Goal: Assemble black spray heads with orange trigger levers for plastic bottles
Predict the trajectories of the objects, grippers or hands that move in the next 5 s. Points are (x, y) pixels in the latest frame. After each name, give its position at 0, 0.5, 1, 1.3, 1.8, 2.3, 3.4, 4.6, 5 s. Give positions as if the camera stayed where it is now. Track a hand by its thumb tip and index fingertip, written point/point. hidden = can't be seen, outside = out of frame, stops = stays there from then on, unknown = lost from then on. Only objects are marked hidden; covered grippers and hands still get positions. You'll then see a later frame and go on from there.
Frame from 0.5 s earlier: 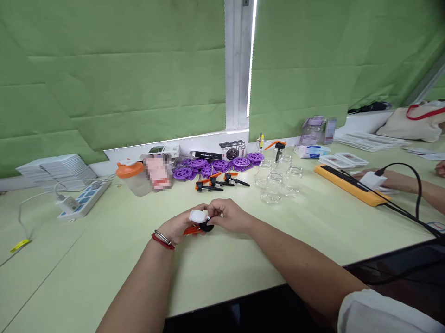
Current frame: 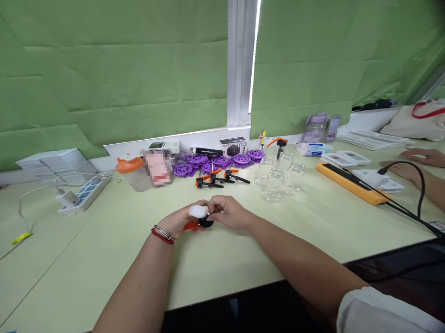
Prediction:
black spray head with orange trigger: (202, 222) (201, 222) (201, 223) (200, 220) (201, 189) (197, 199) (169, 198) (164, 206) (164, 206)
black spray head with orange trigger: (202, 183) (202, 183) (202, 183) (202, 183) (202, 183) (202, 183) (202, 183) (195, 202) (188, 203)
black spray head with orange trigger: (229, 175) (229, 175) (229, 175) (229, 175) (229, 175) (229, 175) (229, 175) (224, 181) (221, 197)
left hand: (205, 214)/(214, 209) (205, 214)/(213, 210) (206, 214)/(212, 213) (208, 214)/(213, 210) (213, 207)/(195, 178) (204, 200)/(201, 192) (176, 196)/(173, 199) (202, 206)/(199, 195) (191, 208)/(192, 197)
right hand: (209, 219)/(210, 215) (207, 219)/(210, 215) (208, 219)/(209, 215) (206, 215)/(209, 210) (213, 203)/(214, 203) (213, 206)/(213, 204) (214, 192)/(213, 189) (223, 185)/(222, 176) (222, 204)/(220, 190)

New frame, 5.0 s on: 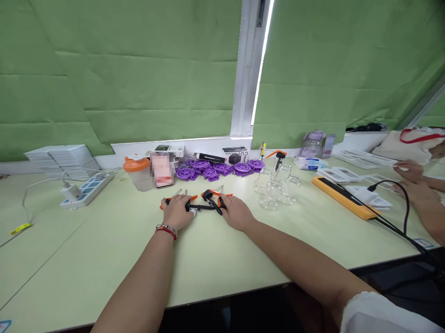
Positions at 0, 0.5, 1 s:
left hand: (192, 210)/(193, 200) (200, 208)/(197, 194) (214, 205)/(211, 199)

